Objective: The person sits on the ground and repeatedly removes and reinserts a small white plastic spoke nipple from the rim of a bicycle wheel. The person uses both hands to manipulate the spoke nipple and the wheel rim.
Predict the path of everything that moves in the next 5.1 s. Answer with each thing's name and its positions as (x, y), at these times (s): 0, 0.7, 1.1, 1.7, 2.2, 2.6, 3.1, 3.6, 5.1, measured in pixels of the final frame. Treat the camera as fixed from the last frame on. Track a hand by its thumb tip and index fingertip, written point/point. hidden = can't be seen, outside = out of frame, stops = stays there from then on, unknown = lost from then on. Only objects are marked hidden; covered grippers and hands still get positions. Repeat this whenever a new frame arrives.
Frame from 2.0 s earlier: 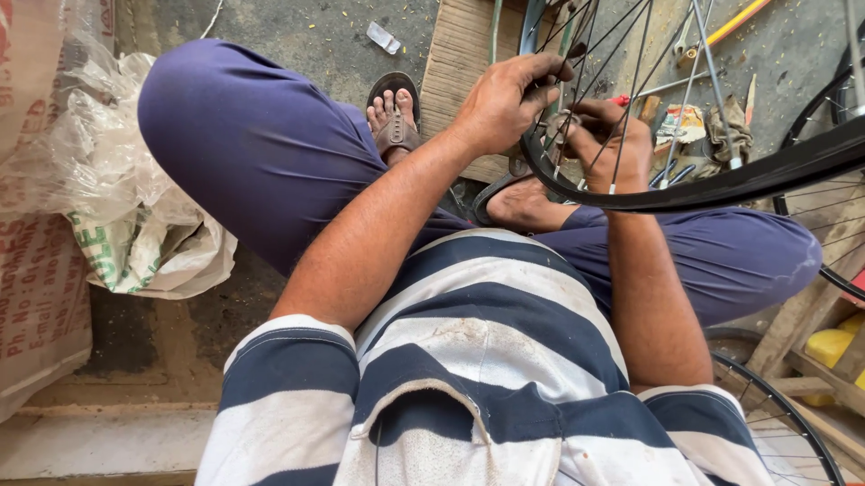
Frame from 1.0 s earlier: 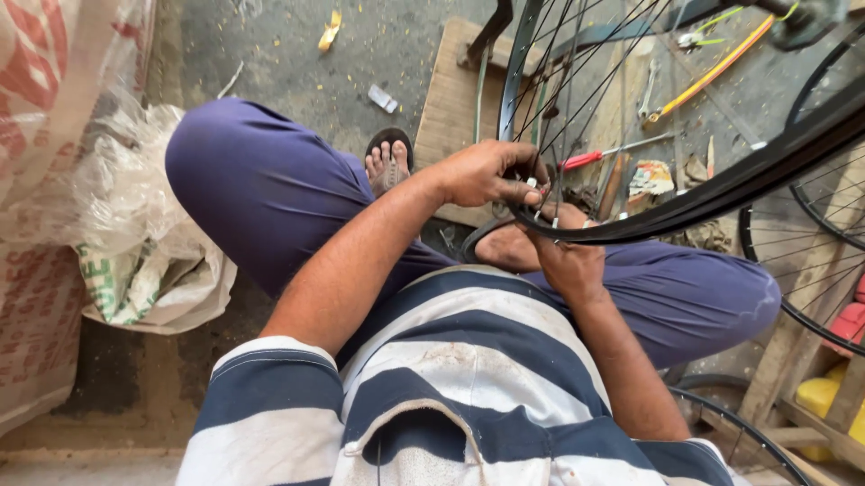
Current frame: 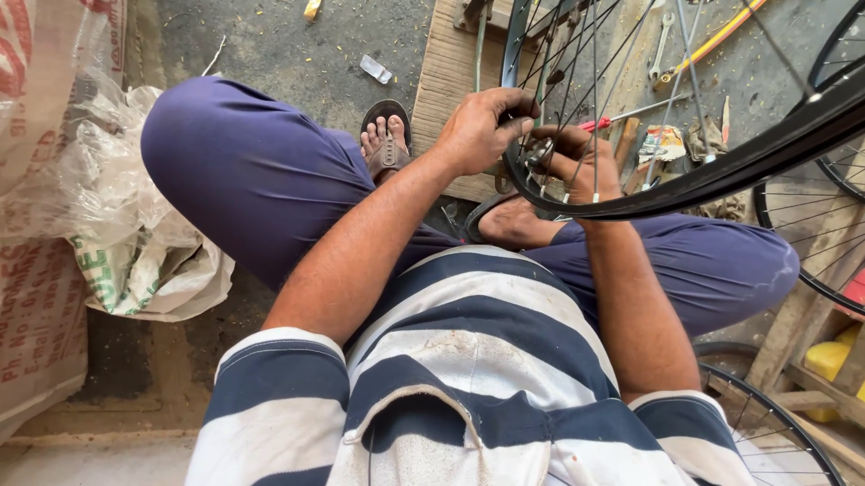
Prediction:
black spoked bicycle wheel: (669, 101) (664, 97) (668, 97) (666, 102) (668, 101) (664, 103) (666, 103) (671, 107) (614, 107)
small round metal spoke wrench: (537, 150) (540, 155) (519, 136) (532, 152) (540, 159) (546, 165) (545, 152) (545, 140) hidden
left hand: (531, 124)/(535, 107) (537, 167)/(538, 145) (545, 99)/(527, 61) (559, 129)/(540, 49) (569, 133)/(548, 47) (581, 126)/(556, 58) (576, 113)/(552, 45) (558, 110)/(546, 41) (556, 91)/(544, 60)
right hand: (543, 153)/(540, 132) (558, 154)/(560, 141) (524, 147)/(523, 120) (534, 156)/(538, 132) (520, 142)/(545, 126) (537, 175)/(541, 140) (534, 115)/(522, 100) (544, 141)/(541, 126) (523, 146)/(510, 115)

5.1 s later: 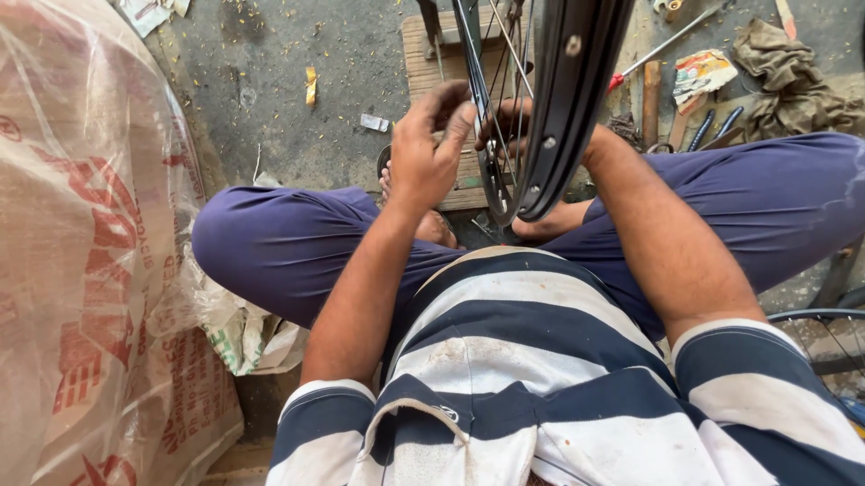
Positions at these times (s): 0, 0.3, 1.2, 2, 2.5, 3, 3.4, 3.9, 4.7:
black spoked bicycle wheel: (547, 94) (551, 85) (568, 100) (573, 97) (581, 93) (572, 100) (578, 94) (604, 70) (586, 61)
small round metal spoke wrench: hidden (511, 89) (529, 100) (527, 101) (523, 118) (493, 137) (495, 144) (501, 157) (502, 152)
left hand: (479, 105)/(467, 78) (541, 224)/(518, 186) (493, 216)/(490, 186) (484, 210)/(485, 182) (486, 199)/(483, 179) (488, 204)/(487, 180) (491, 203)/(489, 176) (499, 215)/(496, 194) (506, 221)/(494, 212)
right hand: (498, 152)/(477, 128) (516, 91)/(515, 69) (539, 101)/(540, 84) (535, 103)/(538, 85) (525, 115)/(523, 101) (491, 142)/(496, 122) (487, 153)/(492, 135) (509, 161)/(494, 139) (488, 154)/(516, 149)

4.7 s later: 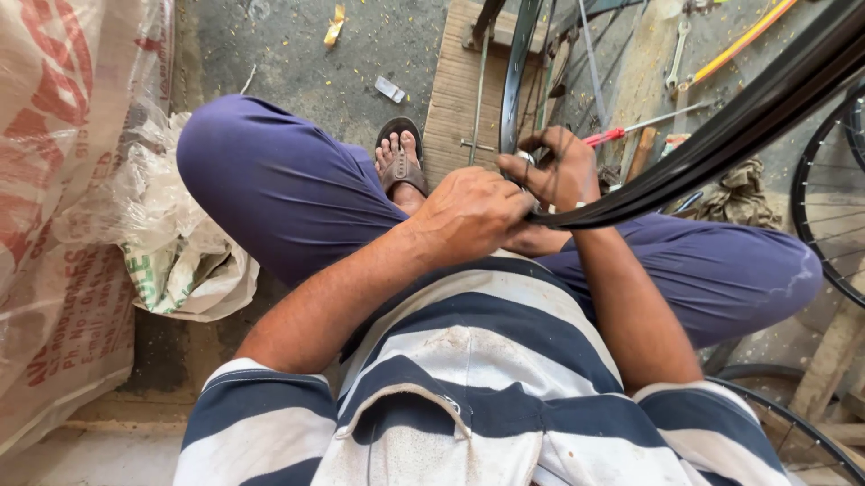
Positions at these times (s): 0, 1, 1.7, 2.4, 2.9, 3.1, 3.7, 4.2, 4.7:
black spoked bicycle wheel: (655, 101) (670, 102) (663, 101) (656, 109) (659, 114) (656, 109) (664, 53) (656, 5) (633, 6)
small round metal spoke wrench: (523, 161) hidden (527, 173) (553, 169) (533, 164) (530, 165) (514, 174) (512, 163) (517, 182)
left hand: (525, 226)/(516, 214) (584, 238)/(580, 202) (537, 234)/(533, 212) (534, 126)/(531, 116) (531, 143)/(531, 126) (527, 170)/(530, 142) (510, 183)/(529, 161) (534, 175)/(515, 151) (518, 194)/(537, 171)
right hand: (511, 158)/(535, 162) (567, 180)/(556, 168) (525, 172)/(543, 170) (552, 177)/(555, 155) (531, 159)/(534, 148) (544, 170)/(548, 154) (523, 238)/(538, 211) (529, 229)/(539, 204) (552, 231)/(551, 197)

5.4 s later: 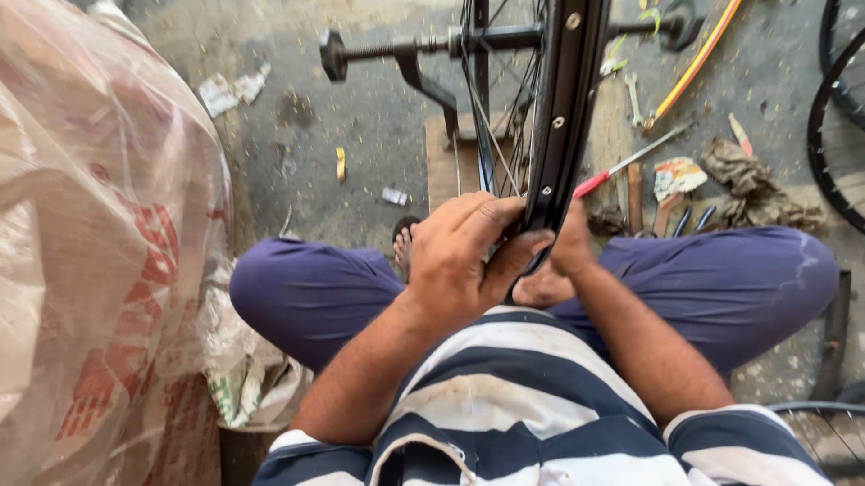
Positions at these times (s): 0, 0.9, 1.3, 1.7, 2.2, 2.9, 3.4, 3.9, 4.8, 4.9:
black spoked bicycle wheel: (541, 115) (576, 179) (576, 183) (568, 183) (571, 184) (570, 185) (570, 184) (570, 182) (582, 174) (592, 170)
small round metal spoke wrench: hidden (550, 196) (549, 197) (546, 199) (544, 201) (541, 202) (540, 202) (538, 205) (530, 210) (524, 214)
left hand: (533, 250)/(516, 221) (453, 217)/(445, 229) (455, 222)/(453, 226) (459, 223)/(458, 220) (459, 224)/(457, 221) (456, 225)/(454, 220) (455, 227)/(455, 207) (498, 275)/(494, 250) (497, 271)/(493, 251) (491, 258)/(489, 245)
right hand: (529, 205)/(526, 193) (539, 205)/(549, 185) (536, 206)/(550, 184) (535, 207)/(547, 186) (535, 209)/(546, 187) (530, 211)/(543, 187) (530, 214)/(542, 189) (527, 215)/(538, 190) (526, 219)/(531, 193) (524, 223)/(527, 195)

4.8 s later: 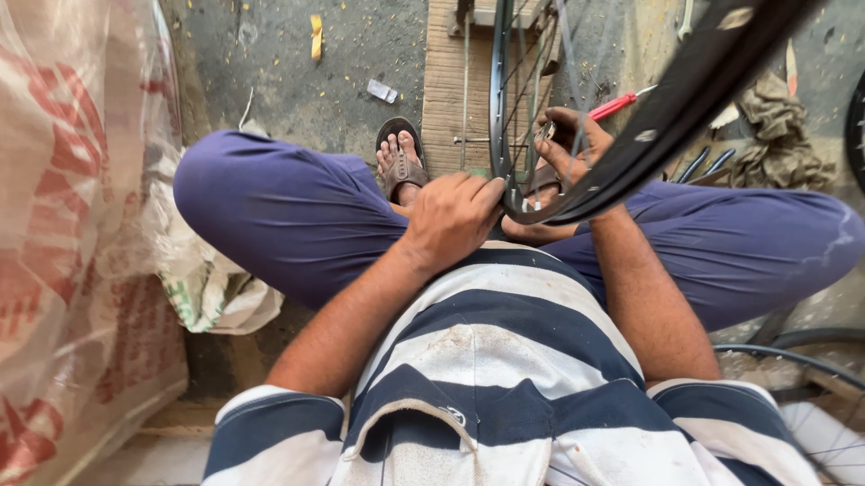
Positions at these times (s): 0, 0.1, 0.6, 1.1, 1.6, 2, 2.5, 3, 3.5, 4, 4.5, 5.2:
black spoked bicycle wheel: (629, 97) (642, 94) (654, 82) (658, 77) (638, 61) (625, 76) (603, 97) (623, 92) (631, 79) (644, 80) (645, 86) (658, 88)
small round metal spoke wrench: (545, 132) (537, 136) (521, 131) (522, 155) (526, 176) (532, 166) (523, 151) (529, 154) (528, 159) (528, 164) (540, 174) (526, 174)
left hand: (501, 204)/(500, 180) (495, 188)/(495, 171) (520, 109)/(522, 96) (528, 140)/(518, 112) (523, 183)/(549, 158) (537, 181)/(538, 145) (526, 169)/(527, 137) (554, 167)/(532, 135) (552, 162)/(539, 124) (548, 183)/(533, 153) (542, 197)/(548, 158) (520, 104)/(510, 83)
right hand: (538, 142)/(550, 111) (536, 147)/(545, 112) (517, 143)/(531, 108) (521, 175)/(529, 158) (535, 212)/(535, 199) (530, 212)/(531, 200) (536, 217)/(550, 199) (520, 211)/(525, 200) (528, 207)/(526, 203) (534, 211)/(532, 204) (573, 200)/(571, 183) (540, 170)/(534, 149)

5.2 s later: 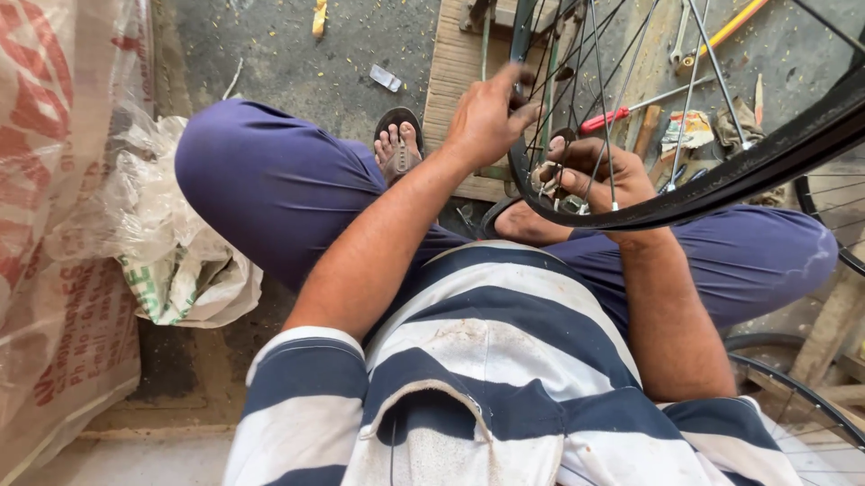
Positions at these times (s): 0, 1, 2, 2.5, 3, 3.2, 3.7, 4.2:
black spoked bicycle wheel: (676, 105) (674, 112) (677, 108) (677, 109) (699, 50) outside outside (625, 97)
small round metal spoke wrench: (546, 177) (537, 160) (548, 135) (540, 149) (534, 166) (539, 171) (544, 181) (515, 125)
left hand: (540, 106)/(531, 84) (551, 147)/(550, 125) (541, 109)/(551, 89) (542, 154)/(539, 125) (532, 175)/(551, 152) (546, 186)/(544, 158) (538, 181)/(567, 155) (528, 129)/(534, 108)
right hand: (561, 174)/(555, 152) (547, 156)/(550, 140) (551, 144)/(558, 117) (549, 159)/(561, 135) (552, 218)/(551, 200) (554, 218)/(553, 200) (573, 227)/(577, 203) (513, 141)/(514, 120)

